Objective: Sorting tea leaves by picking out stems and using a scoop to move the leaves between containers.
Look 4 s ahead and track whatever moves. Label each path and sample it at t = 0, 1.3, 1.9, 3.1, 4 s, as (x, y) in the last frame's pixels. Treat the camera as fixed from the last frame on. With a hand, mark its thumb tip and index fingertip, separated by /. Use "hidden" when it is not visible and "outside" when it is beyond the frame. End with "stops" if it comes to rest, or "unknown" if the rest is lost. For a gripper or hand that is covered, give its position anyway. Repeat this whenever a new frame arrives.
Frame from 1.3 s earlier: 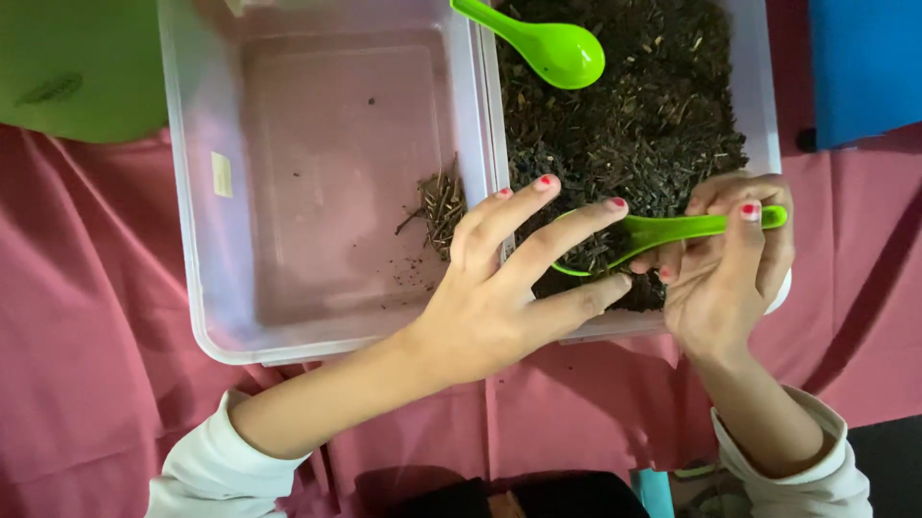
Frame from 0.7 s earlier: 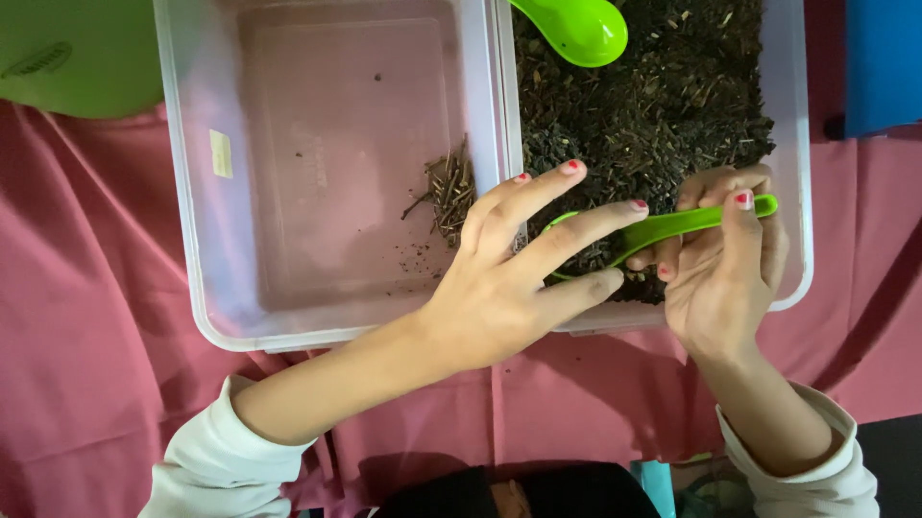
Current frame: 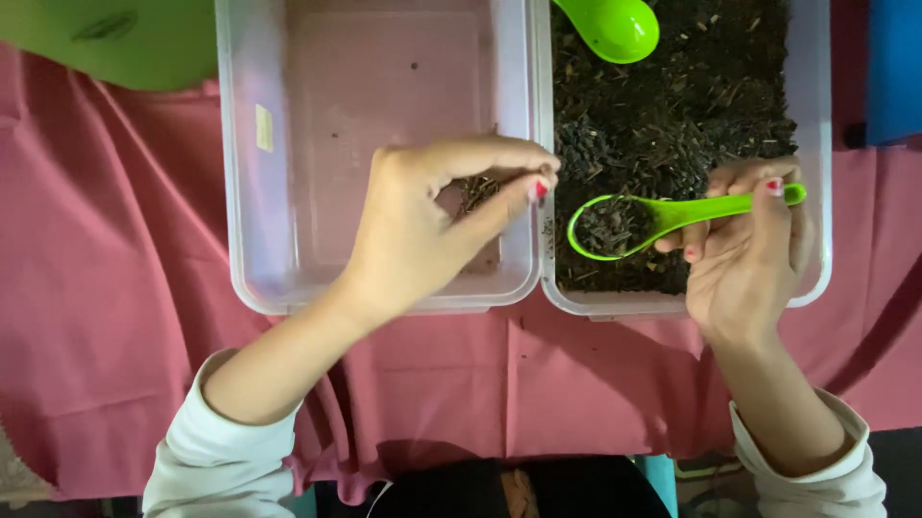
left hand: (543, 185)/(551, 161) (592, 216)/(627, 185) (627, 218)/(616, 224) (642, 195)/(639, 204) (638, 228)/(640, 234)

